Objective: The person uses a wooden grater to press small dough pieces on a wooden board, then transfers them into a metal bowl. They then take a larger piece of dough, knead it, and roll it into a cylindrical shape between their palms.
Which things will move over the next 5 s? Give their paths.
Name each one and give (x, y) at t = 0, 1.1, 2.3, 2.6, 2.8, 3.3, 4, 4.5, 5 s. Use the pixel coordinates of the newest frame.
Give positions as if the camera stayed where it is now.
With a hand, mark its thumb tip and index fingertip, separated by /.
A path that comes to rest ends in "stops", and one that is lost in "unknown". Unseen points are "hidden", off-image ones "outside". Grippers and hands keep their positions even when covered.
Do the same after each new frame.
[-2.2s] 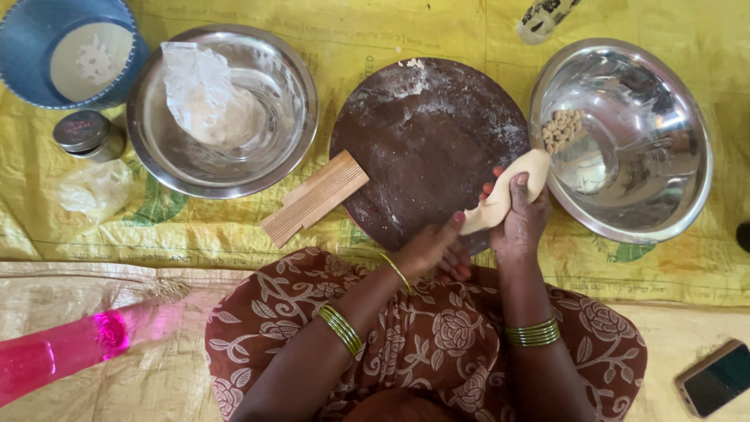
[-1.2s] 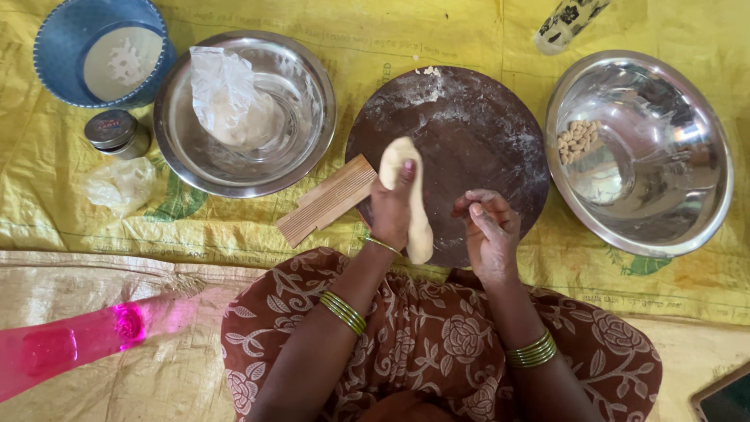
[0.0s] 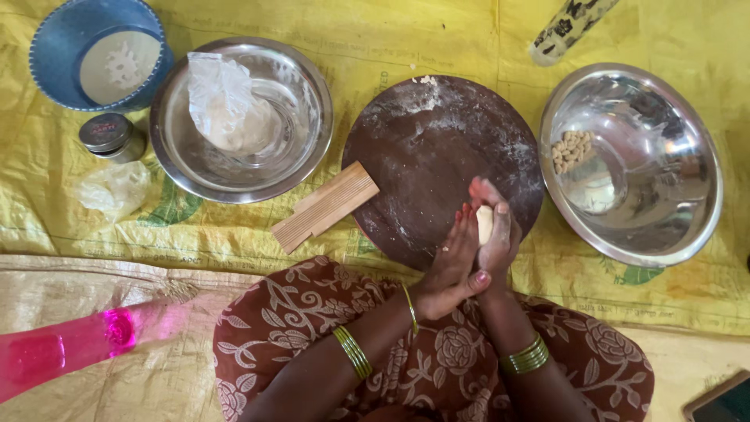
pale dough piece: (484, 224) (471, 258) (431, 232) (451, 257) (462, 261) (469, 276) (467, 297) (474, 249) (495, 247)
pale dough lump: hidden hidden hidden hidden hidden hidden (410, 193) (388, 194) (396, 146)
left hand: (483, 269)/(470, 203) (479, 284)/(477, 247) (444, 237)/(451, 231) (458, 241)/(462, 242) (470, 248)/(475, 248) (483, 253)/(490, 255) (423, 195)/(421, 180) (334, 170)/(356, 164) (372, 107)/(376, 106)
right hand: (501, 210)/(484, 184) (520, 216)/(500, 220) (459, 255)/(459, 252) (466, 290)/(463, 287) (494, 303)/(483, 308) (491, 341)/(451, 329) (475, 317)/(434, 304) (502, 216)/(463, 230) (503, 223)/(502, 208)

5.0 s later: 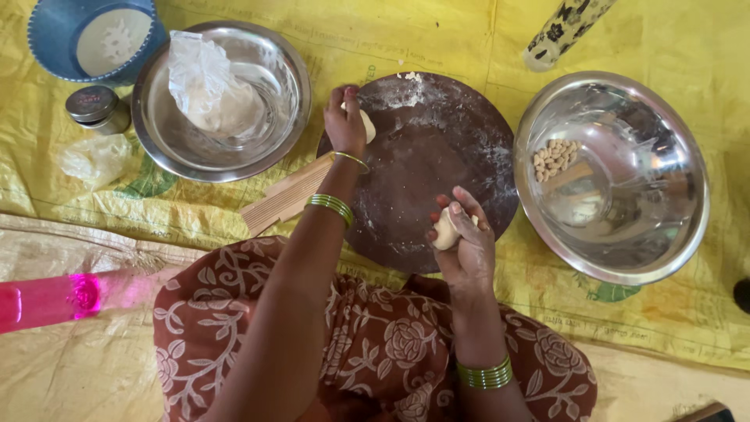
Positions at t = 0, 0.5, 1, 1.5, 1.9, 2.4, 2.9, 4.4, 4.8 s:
pale dough piece: (448, 230) (448, 220) (457, 233) (437, 193) (451, 211) (449, 227) (460, 250) (498, 269) (494, 262)
pale dough lump: (364, 125) (339, 140) (340, 126) (354, 127) (366, 128) (368, 129) (366, 111) stops
left hand: (346, 86)/(352, 85) (412, 142)/(387, 104) (417, 88)/(386, 60) unknown
right hand: (456, 206)/(459, 192) (471, 198)/(465, 197) (511, 202)/(477, 224) (459, 190)/(456, 167) (460, 196)/(464, 183) (465, 204)/(459, 206) (512, 209)/(477, 233) (497, 252)/(510, 238) (524, 219)/(517, 225)

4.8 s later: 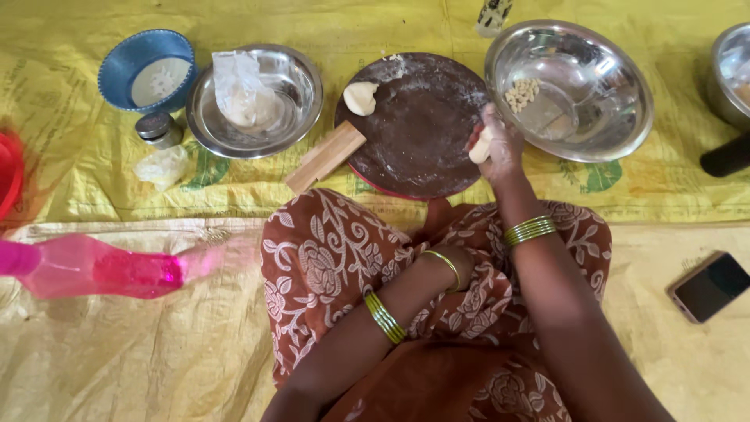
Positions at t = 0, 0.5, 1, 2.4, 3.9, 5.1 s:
pale dough piece: (480, 147) (458, 121) (396, 107) (438, 115) (399, 102) (422, 127)
left hand: (463, 278)/(465, 269) (424, 110)/(417, 111) (379, 60)/(380, 71) (428, 98)/(419, 96) (393, 66)/(358, 52) (490, 173)/(467, 107)
right hand: (491, 104)/(488, 113) (478, 67)/(468, 95) (420, 88)/(403, 82) (468, 82)/(454, 82) (421, 103)/(390, 99) (479, 74)/(420, 61)

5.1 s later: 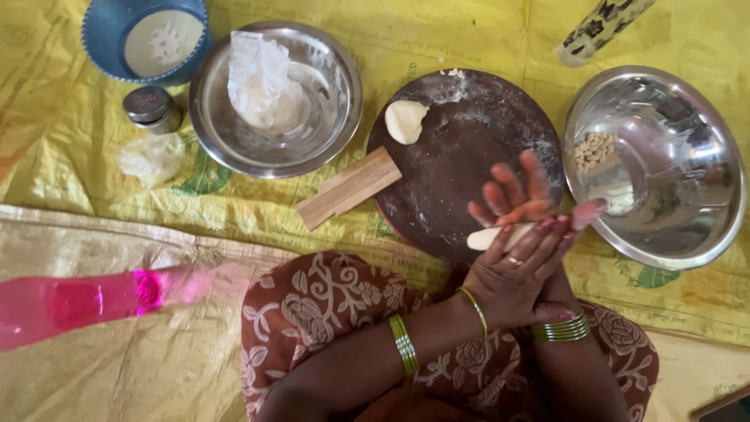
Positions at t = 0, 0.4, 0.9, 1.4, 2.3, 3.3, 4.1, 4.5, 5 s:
pale dough piece: (498, 237) (494, 248) (494, 234) (475, 223) (496, 233) (490, 218) (456, 190) (434, 186) (489, 218)
left hand: (570, 319)/(566, 231) (578, 320)/(579, 249) (565, 289)/(576, 230) (553, 234)/(541, 184) (555, 284)/(503, 225) (504, 216)/(458, 188) (440, 162)/(414, 147) (409, 145)/(393, 131) (485, 174)/(477, 152)
right hand: (602, 206)/(524, 160) (591, 209)/(537, 165) (586, 205)/(531, 160) (553, 199)/(510, 165) (558, 178)/(491, 155) (525, 190)/(460, 175) (510, 205)/(450, 191) (510, 215)/(439, 194) (519, 200)/(480, 198)

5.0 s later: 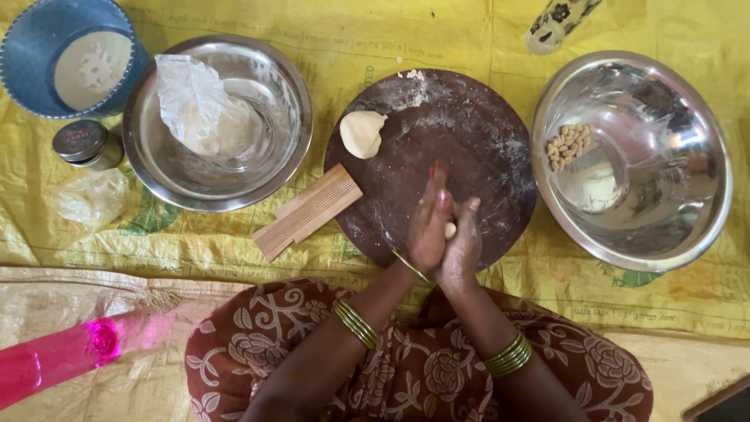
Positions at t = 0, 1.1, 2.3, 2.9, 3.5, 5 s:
pale dough piece: (450, 230) (447, 229) (480, 253) (450, 237) (451, 226) (496, 240)
left hand: (437, 188)/(432, 160) (450, 193)/(420, 161) (528, 307)/(490, 217) (450, 195)/(410, 158) (432, 197)/(442, 180) (507, 279)/(486, 224)
right hand: (480, 208)/(442, 207) (476, 211)/(432, 190) (514, 187)/(457, 158) (473, 202)/(419, 178) (479, 191)/(456, 181) (504, 186)/(452, 171)

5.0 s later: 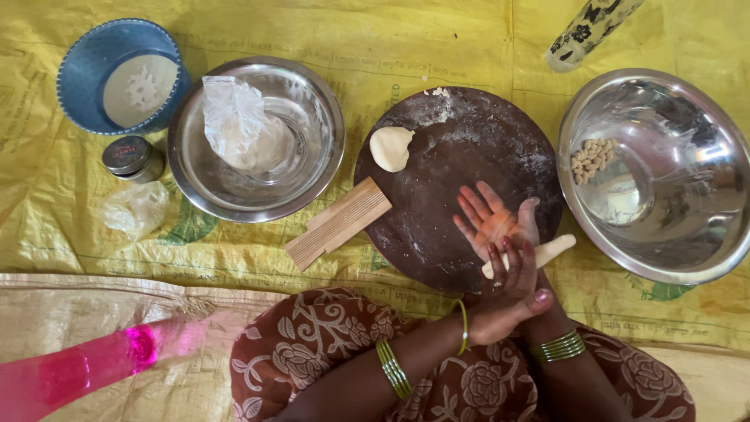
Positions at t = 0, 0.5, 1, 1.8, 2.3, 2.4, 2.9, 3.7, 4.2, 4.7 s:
pale dough piece: (533, 256) (519, 261) (459, 225) (471, 220) (478, 242) (482, 243) (514, 240) (469, 206) (472, 217) (474, 238)
left hand: (552, 295)/(522, 240) (516, 220)/(459, 194) (425, 191)/(404, 183) (429, 188)/(413, 180) (445, 208)/(461, 199) (456, 223)/(458, 211) (488, 245)/(478, 222) (429, 192)/(470, 189) (474, 182)/(491, 204) (473, 196)/(483, 207)
right hand: (538, 201)/(483, 186) (519, 215)/(462, 191) (494, 234)/(444, 214) (507, 226)/(456, 201) (522, 230)/(470, 208) (527, 229)/(477, 206) (531, 223)/(504, 202) (464, 224)/(468, 202) (493, 215)/(469, 231) (538, 204)/(504, 204)

